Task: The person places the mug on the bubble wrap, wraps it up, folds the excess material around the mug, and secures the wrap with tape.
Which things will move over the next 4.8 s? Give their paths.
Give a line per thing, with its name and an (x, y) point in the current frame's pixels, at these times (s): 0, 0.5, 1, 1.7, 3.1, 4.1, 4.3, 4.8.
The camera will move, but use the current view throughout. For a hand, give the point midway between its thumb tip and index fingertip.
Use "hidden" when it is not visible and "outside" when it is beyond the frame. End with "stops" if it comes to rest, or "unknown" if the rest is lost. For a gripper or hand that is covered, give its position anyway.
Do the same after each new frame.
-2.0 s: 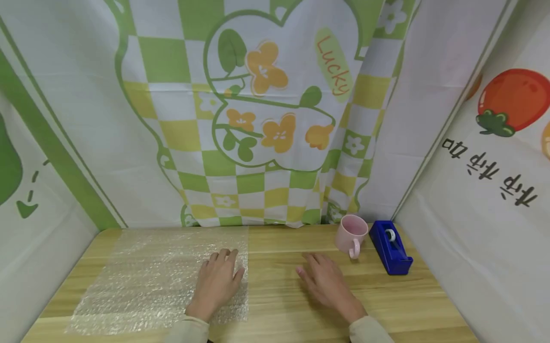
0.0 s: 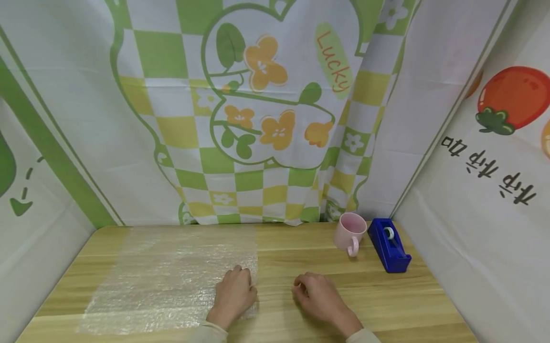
clear bubble wrap sheet: (182, 275) (207, 275) (215, 275) (216, 275) (216, 275) (247, 274) (254, 275) (267, 275)
left hand: (243, 285) (267, 288) (276, 288) (252, 282) (213, 286) (232, 286) (236, 285) (239, 286)
right hand: (286, 285) (292, 286) (296, 286) (280, 286) (274, 285) (306, 282) (312, 282) (325, 280)

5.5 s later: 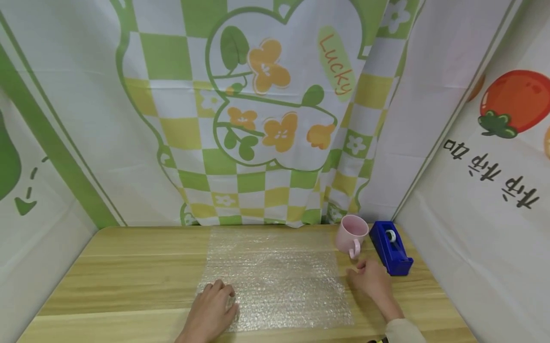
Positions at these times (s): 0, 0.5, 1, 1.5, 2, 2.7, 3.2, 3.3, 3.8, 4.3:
right hand: (344, 267) (345, 252) (345, 251) (343, 247) (344, 243) (344, 242) (340, 244) (339, 246) (341, 246) (349, 244)

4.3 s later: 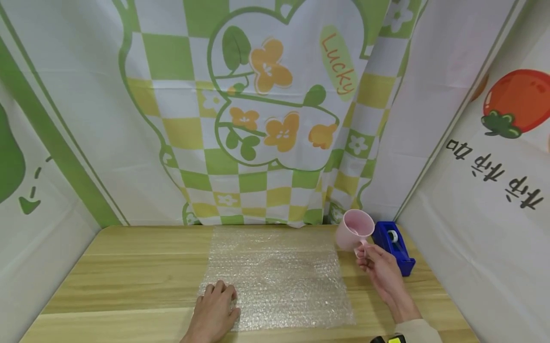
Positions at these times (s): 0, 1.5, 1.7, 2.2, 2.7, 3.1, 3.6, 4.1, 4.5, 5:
pink mug: (354, 232) (297, 239) (287, 241) (276, 247) (275, 255) (276, 257) stops
right hand: (350, 244) (296, 254) (287, 256) (277, 261) (275, 268) (275, 269) (276, 269) (272, 272) (271, 275) (299, 297)

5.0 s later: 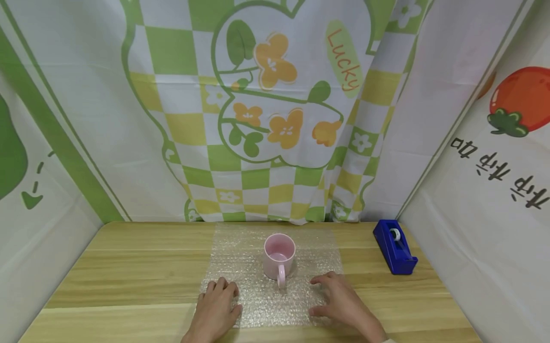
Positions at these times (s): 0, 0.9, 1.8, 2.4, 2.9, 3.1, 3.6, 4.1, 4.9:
clear bubble wrap sheet: (278, 272) (278, 272) (277, 272) (276, 272) (272, 272) (270, 272) (263, 272) (259, 271) (258, 271)
right hand: (301, 294) (325, 309) (333, 296) (325, 285) (321, 270) (314, 262) (288, 247) (267, 241) (258, 244)

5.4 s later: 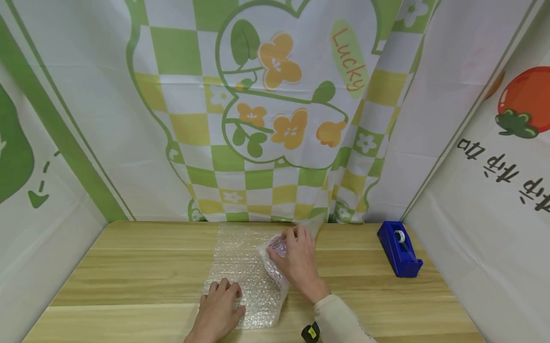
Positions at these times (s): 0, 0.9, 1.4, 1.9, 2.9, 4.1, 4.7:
left hand: (237, 300) (237, 301) (232, 282) (218, 251) (224, 234) (247, 244) (254, 246)

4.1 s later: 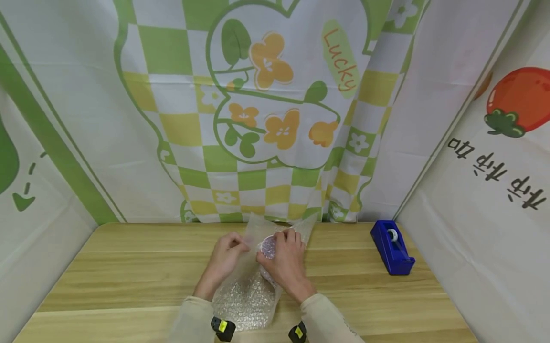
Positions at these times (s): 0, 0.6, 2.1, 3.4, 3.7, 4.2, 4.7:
clear bubble wrap sheet: (260, 272) (264, 272) (272, 269) stops
pink mug: (272, 257) (273, 257) (277, 258) (280, 255) (282, 258) (283, 263) (282, 263)
left hand: (241, 245) (248, 247) (268, 254) (276, 250) (276, 254) (276, 259) (276, 260)
right hand: (259, 244) (256, 245) (289, 258) (288, 264) (298, 261) (296, 263) (291, 266)

